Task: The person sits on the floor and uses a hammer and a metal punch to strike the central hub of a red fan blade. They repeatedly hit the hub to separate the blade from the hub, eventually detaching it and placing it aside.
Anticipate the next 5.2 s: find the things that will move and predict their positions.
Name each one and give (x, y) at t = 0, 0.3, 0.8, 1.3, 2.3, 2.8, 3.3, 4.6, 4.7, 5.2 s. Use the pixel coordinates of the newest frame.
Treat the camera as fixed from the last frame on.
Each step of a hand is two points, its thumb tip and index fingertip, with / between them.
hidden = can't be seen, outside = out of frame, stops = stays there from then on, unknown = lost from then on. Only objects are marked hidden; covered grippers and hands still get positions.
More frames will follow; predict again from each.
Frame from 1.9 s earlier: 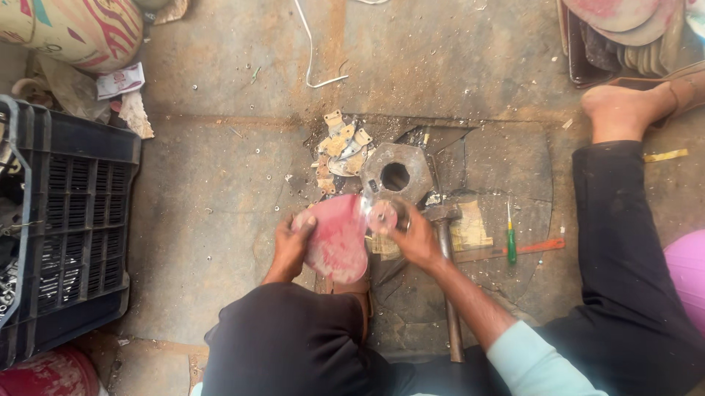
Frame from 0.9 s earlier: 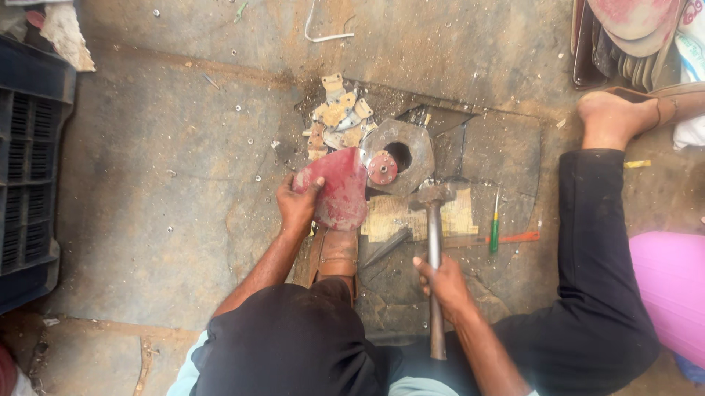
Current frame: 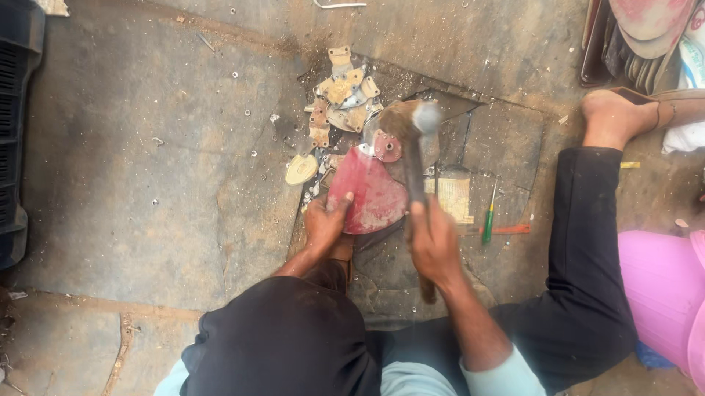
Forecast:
red fan blade with hub: (367, 192) (358, 197) (357, 200) (362, 199) (369, 236) (383, 239) (394, 220) stops
metal-handled hammer: (416, 181) (395, 188) (396, 190) (425, 198) (469, 221) (462, 240) (460, 226) (462, 227) (460, 242) (465, 251)
dark metal punch: (381, 236) (381, 236) (381, 236) (381, 236) (381, 236) (381, 236) (375, 219) (391, 268) (393, 272) (352, 167)
left hand: (350, 198)/(342, 200) (351, 198)/(344, 199) (351, 199)/(344, 196) (352, 200)/(349, 196) (341, 219)/(321, 218) (338, 223)/(317, 217) (362, 277)/(361, 270) (353, 252)/(365, 241) (370, 281)/(386, 271) (376, 183)/(371, 168)
right hand: (419, 205)/(410, 219) (396, 205)/(402, 209) (397, 208)/(407, 211) (426, 225)/(419, 237) (609, 97)/(688, 111) (527, 178)/(550, 189) (446, 232)/(450, 239) (472, 213)/(480, 227) (447, 240)/(453, 254) (449, 253)/(455, 263)

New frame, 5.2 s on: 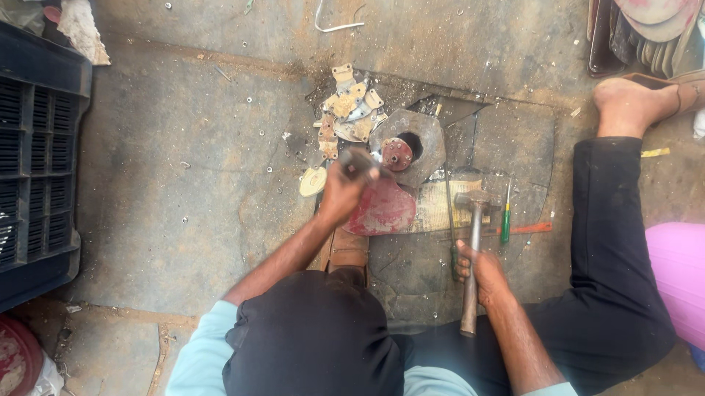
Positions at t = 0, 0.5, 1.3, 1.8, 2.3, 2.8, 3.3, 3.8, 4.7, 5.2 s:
red fan blade with hub: (383, 205) (383, 205) (381, 177) (368, 126) (356, 121) (349, 124) stops
metal-handled hammer: (475, 242) (470, 239) (459, 246) (463, 241) (460, 242) (461, 245) (461, 244) (470, 242) (450, 203) (463, 195)
dark metal punch: (357, 165) (351, 151) (354, 153) (356, 155) (358, 157) (379, 123) (379, 123) (406, 147) (409, 159) (408, 153)
left hand: (376, 175)/(370, 161) (355, 148)/(351, 145) (368, 168)/(361, 155) (375, 177)/(382, 166) (366, 162)/(356, 154) (397, 134)/(392, 115) (396, 135)/(389, 116) (397, 157)/(414, 145) (400, 168)/(419, 151) (396, 160)/(413, 143)
right hand: (458, 244)/(465, 255) (452, 247)/(454, 257) (442, 256)/(450, 267) (446, 250)/(451, 261) (443, 251)/(449, 264) (444, 252)/(449, 265) (443, 254)/(449, 267) (456, 242)/(456, 243) (454, 229)/(462, 236) (461, 233)/(465, 235)

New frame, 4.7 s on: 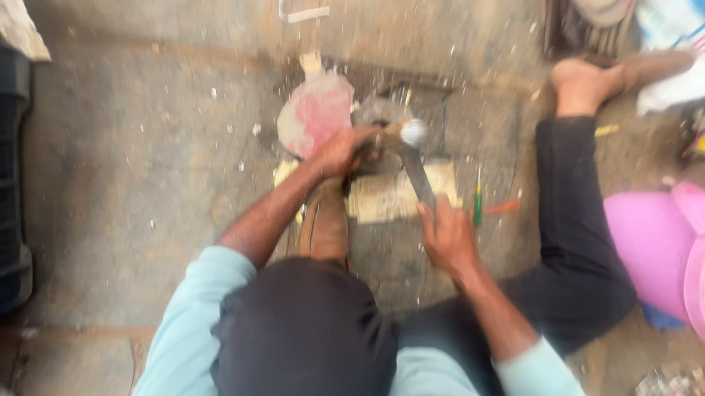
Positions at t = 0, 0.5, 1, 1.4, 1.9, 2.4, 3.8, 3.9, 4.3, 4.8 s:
metal-handled hammer: (420, 181) (433, 171) (611, 226) (476, 177) (440, 178) (411, 180) (406, 245) (406, 241) (509, 195) (477, 188)
dark metal punch: (376, 143) (373, 137) (375, 137) (375, 136) (374, 136) (366, 132) (328, 133) (332, 136) (366, 149) (370, 149)
left hand: (369, 152)/(387, 133) (364, 144)/(380, 125) (360, 146)/(372, 138) (361, 149)/(371, 138) (361, 150)/(369, 140) (355, 136)/(363, 122) (345, 141)/(341, 134) (347, 141)/(345, 133) (361, 163)/(361, 146) (362, 163)/(363, 150)
right hand: (426, 205)/(432, 212) (434, 207)/(437, 209) (508, 246)/(496, 218) (455, 241)/(460, 239) (445, 227)/(450, 212) (413, 202)/(412, 216) (408, 248)/(401, 268) (410, 249)/(403, 268) (460, 255)/(453, 244) (456, 243)/(457, 239)

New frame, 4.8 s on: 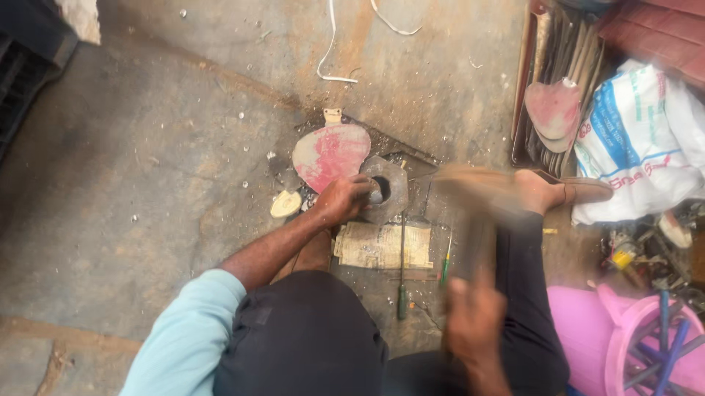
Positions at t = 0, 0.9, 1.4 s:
metal-handled hammer: (476, 236) (402, 296) (389, 289)
dark metal punch: (373, 192) (352, 242) (365, 249)
left hand: (368, 202)/(371, 191) (359, 244)/(356, 231) (318, 206)/(300, 196)
right hand: (454, 280)/(452, 279) (385, 302)/(391, 309) (376, 294)/(381, 304)

